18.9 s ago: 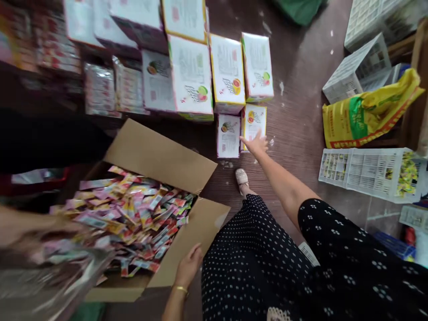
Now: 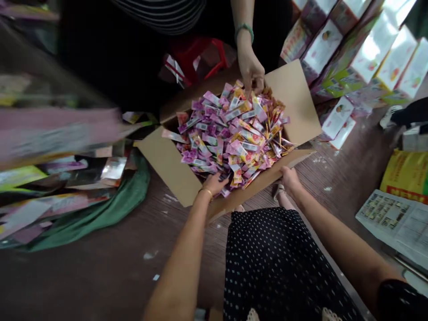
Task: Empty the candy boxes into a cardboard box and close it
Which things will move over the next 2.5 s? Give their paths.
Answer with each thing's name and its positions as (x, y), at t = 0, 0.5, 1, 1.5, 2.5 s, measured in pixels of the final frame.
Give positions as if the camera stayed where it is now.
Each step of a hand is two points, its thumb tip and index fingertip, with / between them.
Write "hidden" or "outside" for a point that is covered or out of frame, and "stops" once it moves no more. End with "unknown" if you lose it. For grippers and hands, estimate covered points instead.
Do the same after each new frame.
open cardboard box: (229, 138) (236, 135) (244, 132) (247, 130) hidden
left hand: (228, 181)/(223, 174) (258, 145)/(250, 132) (236, 166)/(232, 154) (287, 137)/(285, 122) (245, 166)/(241, 151)

